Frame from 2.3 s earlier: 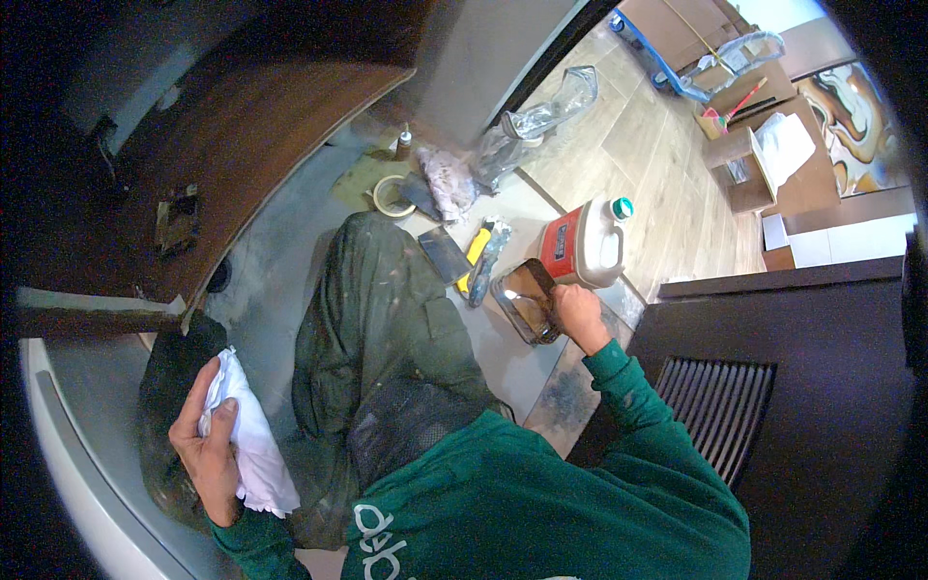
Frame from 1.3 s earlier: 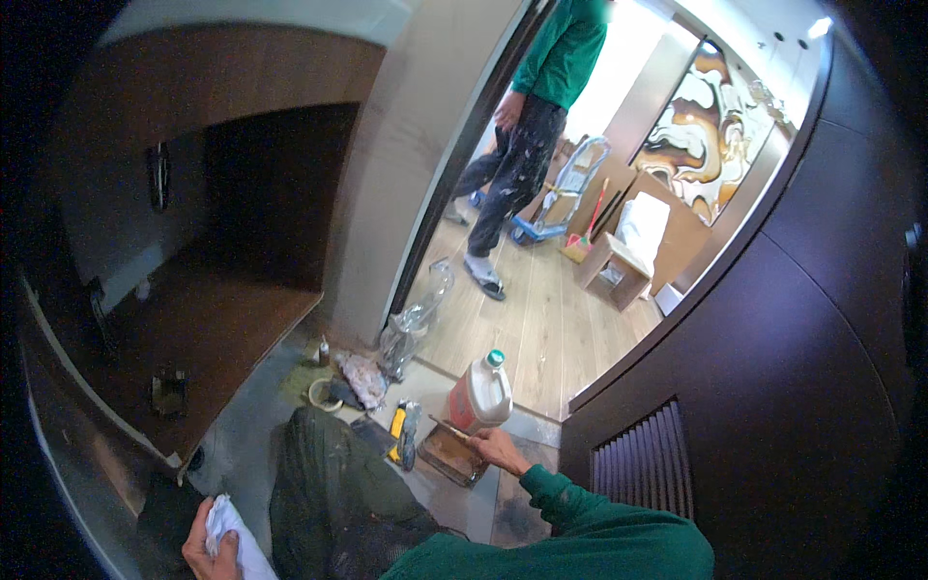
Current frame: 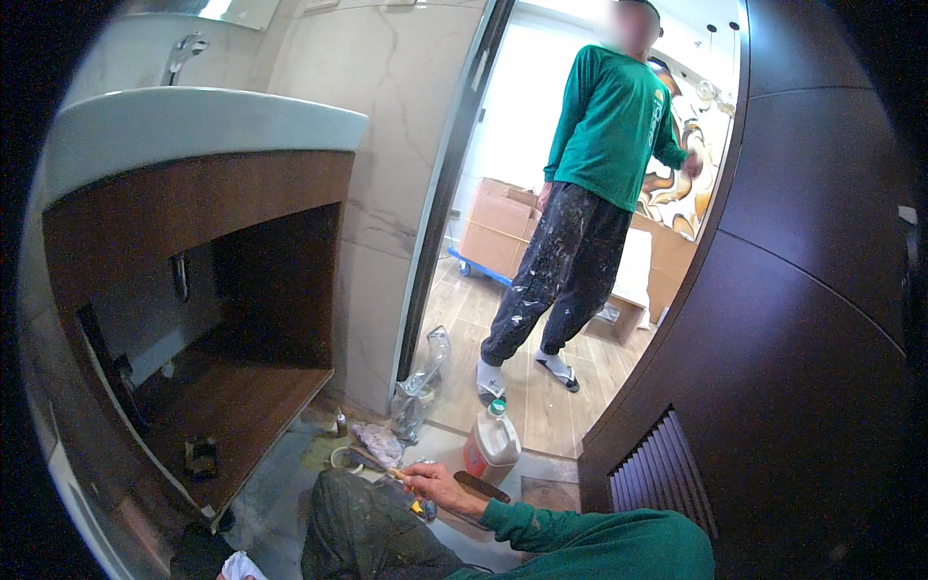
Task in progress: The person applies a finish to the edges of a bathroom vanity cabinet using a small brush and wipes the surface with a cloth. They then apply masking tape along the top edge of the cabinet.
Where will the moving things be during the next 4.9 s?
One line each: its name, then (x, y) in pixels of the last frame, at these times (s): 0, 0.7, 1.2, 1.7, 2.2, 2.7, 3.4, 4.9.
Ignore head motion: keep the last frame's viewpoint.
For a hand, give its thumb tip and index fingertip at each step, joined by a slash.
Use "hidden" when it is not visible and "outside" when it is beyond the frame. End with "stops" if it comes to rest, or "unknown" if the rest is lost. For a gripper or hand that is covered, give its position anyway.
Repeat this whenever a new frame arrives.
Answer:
small wooden-handled paintbrush: (389, 470) (376, 478) (306, 500) (294, 510) (291, 510) (291, 512) (291, 518) (295, 507)
white stained cloth: (241, 567) outside outside stops
left hand: (252, 579)/(238, 568) outside/(226, 574) outside stops
right hand: (405, 479)/(397, 476) (389, 481)/(380, 481) (317, 507)/(311, 507) (302, 516)/(296, 514) (298, 517)/(292, 515) (295, 517)/(290, 513) (296, 524)/(292, 521) (299, 513)/(295, 509)

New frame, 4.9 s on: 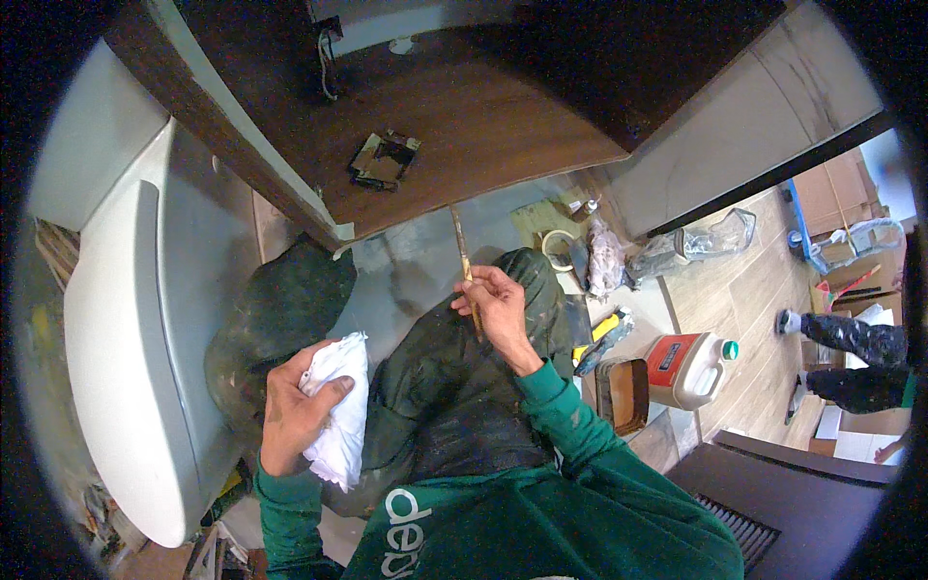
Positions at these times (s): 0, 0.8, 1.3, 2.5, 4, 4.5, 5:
small wooden-handled paintbrush: (467, 271) (448, 280) (431, 293) (357, 352) (567, 281) (572, 291) (569, 292)
white stained cloth: (338, 409) (337, 410) (343, 406) (498, 341) (378, 247) (407, 220) (395, 227)
left hand: (344, 386)/(337, 348) (344, 387)/(336, 349) (338, 373)/(327, 327) (384, 351)/(403, 351) (387, 226)/(383, 202) (426, 198)/(432, 176) (410, 202)/(413, 180)
right hand: (466, 283)/(465, 272) (447, 291)/(447, 282) (433, 306)/(430, 296) (512, 295)/(492, 289) (545, 287)/(525, 294) (555, 294)/(537, 301) (552, 297)/(533, 305)

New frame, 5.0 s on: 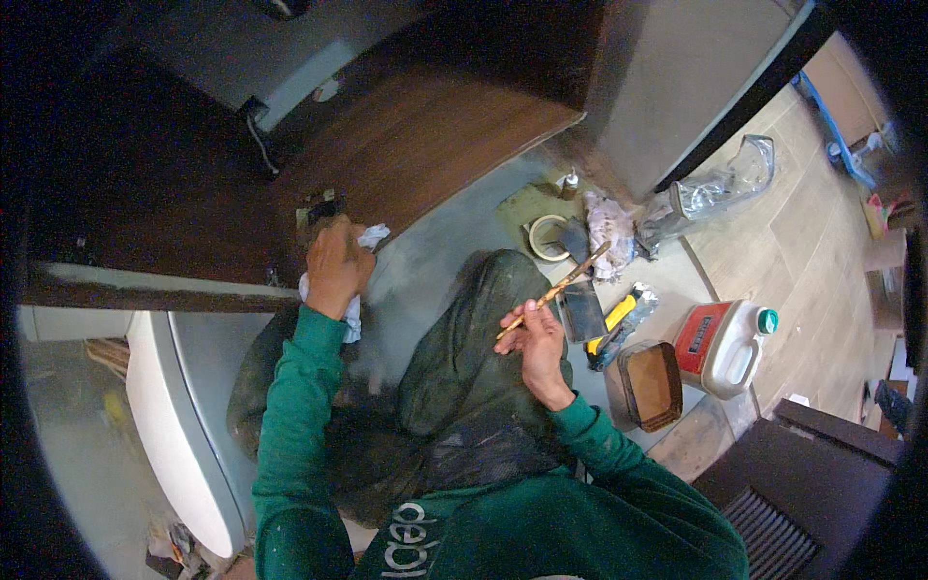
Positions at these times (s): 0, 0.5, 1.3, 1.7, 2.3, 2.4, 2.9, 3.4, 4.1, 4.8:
small wooden-handled paintbrush: (554, 290) (558, 288) (566, 287) (598, 283) (594, 82) (592, 77) (578, 78) (572, 86) (577, 86) (580, 88)
white stained cloth: (352, 275) (493, 128) (406, 165) (320, 346) (278, 407) (280, 405) stops
left hand: (360, 248)/(356, 227) (520, 125)/(529, 116) (437, 158)/(450, 139) (326, 336)/(338, 298) (275, 384)/(269, 367) (276, 383)/(271, 367) (281, 377)/(278, 362) stops
right hand: (534, 301)/(517, 312) (535, 298)/(518, 308) (536, 300)/(524, 300) (606, 285)/(590, 269) (606, 63)/(608, 69) (604, 58)/(606, 66) (582, 63)/(586, 71) (576, 68)/(579, 75) (583, 73)/(586, 79) (588, 73)/(591, 82)

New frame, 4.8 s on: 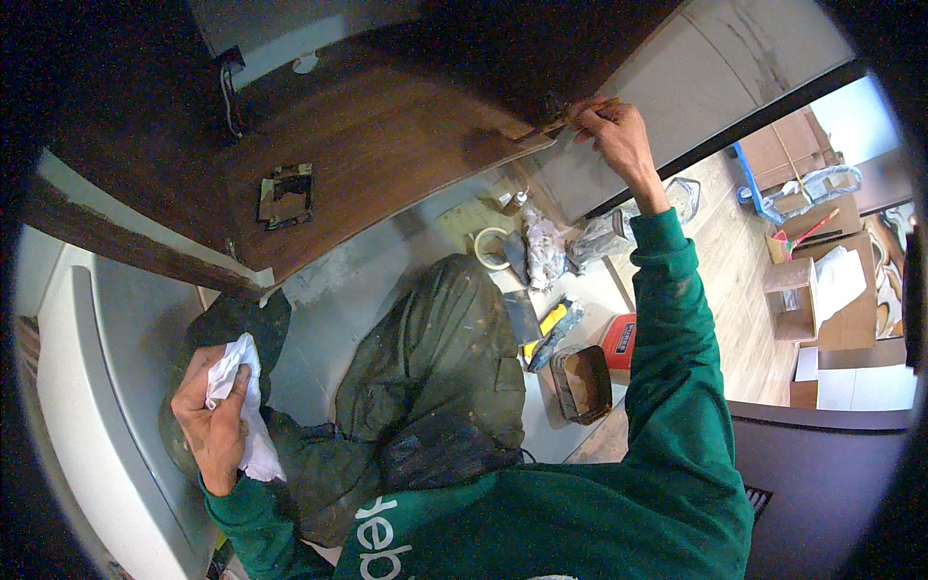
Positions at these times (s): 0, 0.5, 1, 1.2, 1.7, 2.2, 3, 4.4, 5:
small wooden-handled paintbrush: (567, 120) (580, 111) (586, 105) (607, 112) (573, 124) (574, 122) (573, 297) (559, 329) (554, 322)
white stained cloth: (245, 405) (245, 406) (245, 406) (246, 406) (249, 407) (250, 407) (335, 304) (412, 153) (358, 186)
left hand: (243, 372)/(238, 355) (241, 372)/(238, 353) (243, 374)/(238, 353) (245, 374)/(240, 354) (247, 373)/(244, 352) (248, 374)/(243, 355) (344, 300)/(374, 247) (448, 155)/(479, 147) (385, 190)/(412, 166)
right hand: (580, 110)/(576, 117) (589, 101)/(582, 106) (610, 98)/(598, 103) (628, 113)/(617, 107) (584, 126)/(575, 116) (585, 125)/(575, 115) (611, 298)/(601, 296) (590, 324)/(580, 325) (589, 319)/(582, 318)

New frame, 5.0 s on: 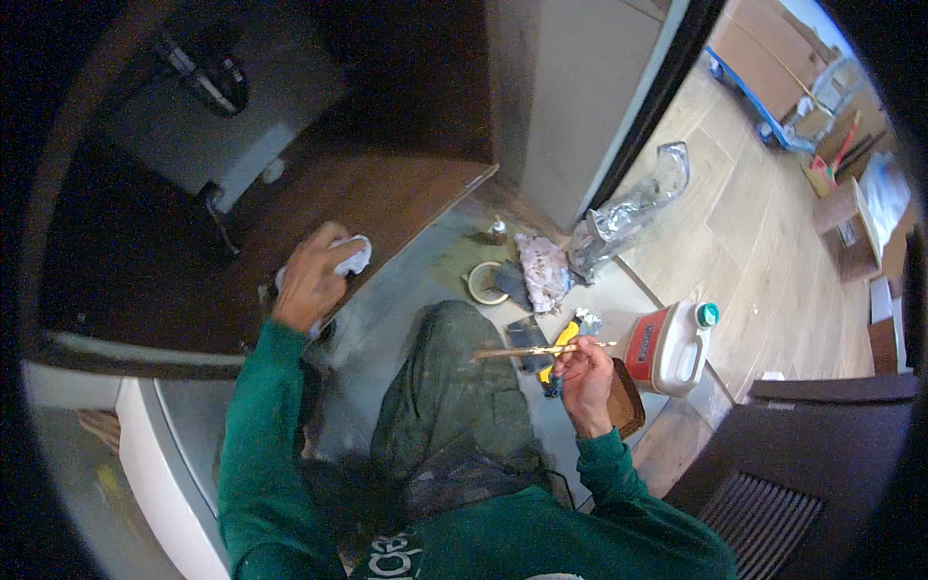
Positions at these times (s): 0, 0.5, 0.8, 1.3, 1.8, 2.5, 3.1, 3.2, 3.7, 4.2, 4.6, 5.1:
small wooden-handled paintbrush: (545, 349) (380, 342) (326, 379) (302, 362) (271, 367) (440, 344) (600, 395) (609, 412) (594, 413) (587, 402) stops
white stained cloth: (331, 273) (270, 515) (243, 557) (289, 502) (281, 516) (282, 515) (282, 515) (282, 515) (282, 515) (285, 513) (274, 568) (250, 516)
left hand: (341, 276)/(356, 249) (227, 515)/(228, 506) (242, 577)/(227, 572) (318, 544)/(288, 537) (285, 548)/(274, 542) (335, 579)/(321, 556) (344, 551)/(324, 517) (345, 549)/(325, 514) (337, 551)/(309, 507) (314, 513)/(264, 487) (288, 566)/(268, 546) (279, 489)/(263, 482)
right hand: (583, 339)/(576, 339) (435, 354)/(409, 344) (359, 411)/(340, 385) (310, 385)/(304, 360) (266, 390)/(261, 367) (457, 362)/(444, 334) (603, 401)/(600, 391) (607, 415)/(605, 407) (594, 414)/(605, 399) (650, 454)/(658, 448) (650, 436)/(663, 435) (646, 451)/(664, 448)

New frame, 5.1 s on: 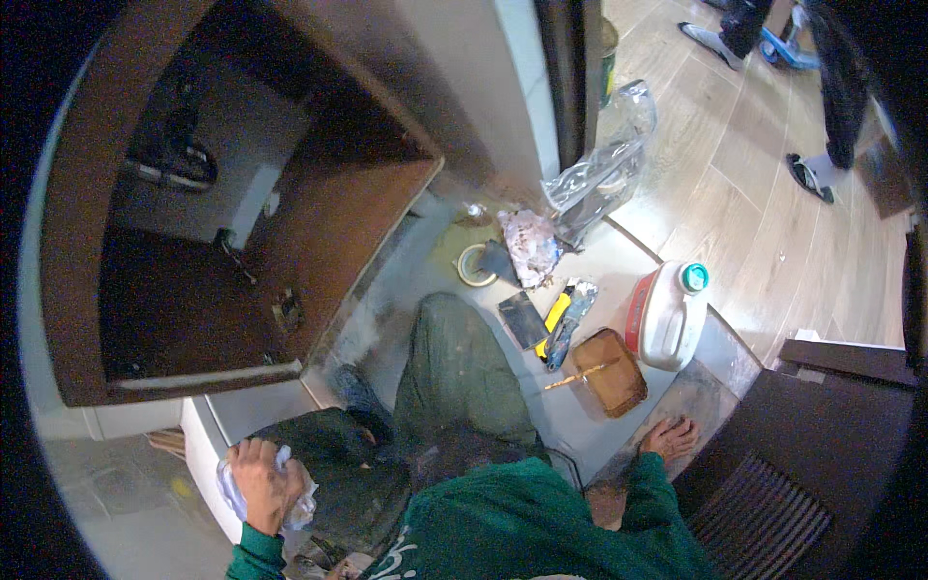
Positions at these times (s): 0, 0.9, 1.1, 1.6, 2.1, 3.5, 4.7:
white stained cloth: (273, 489) (251, 476) (250, 492) (261, 509) (246, 462) (270, 440) (242, 454)
left hand: (289, 466)/(276, 460) (275, 470)/(266, 460) (261, 482)/(252, 475) (242, 498)/(240, 490) (234, 442)/(242, 427) (269, 427)/(276, 414) (153, 399)/(160, 390)
right hand: (670, 421)/(688, 417) (660, 414)/(681, 411) (664, 407)/(687, 406) (692, 393)/(695, 395) (496, 381)/(492, 374) (109, 361)/(70, 323) (237, 448)/(236, 408)

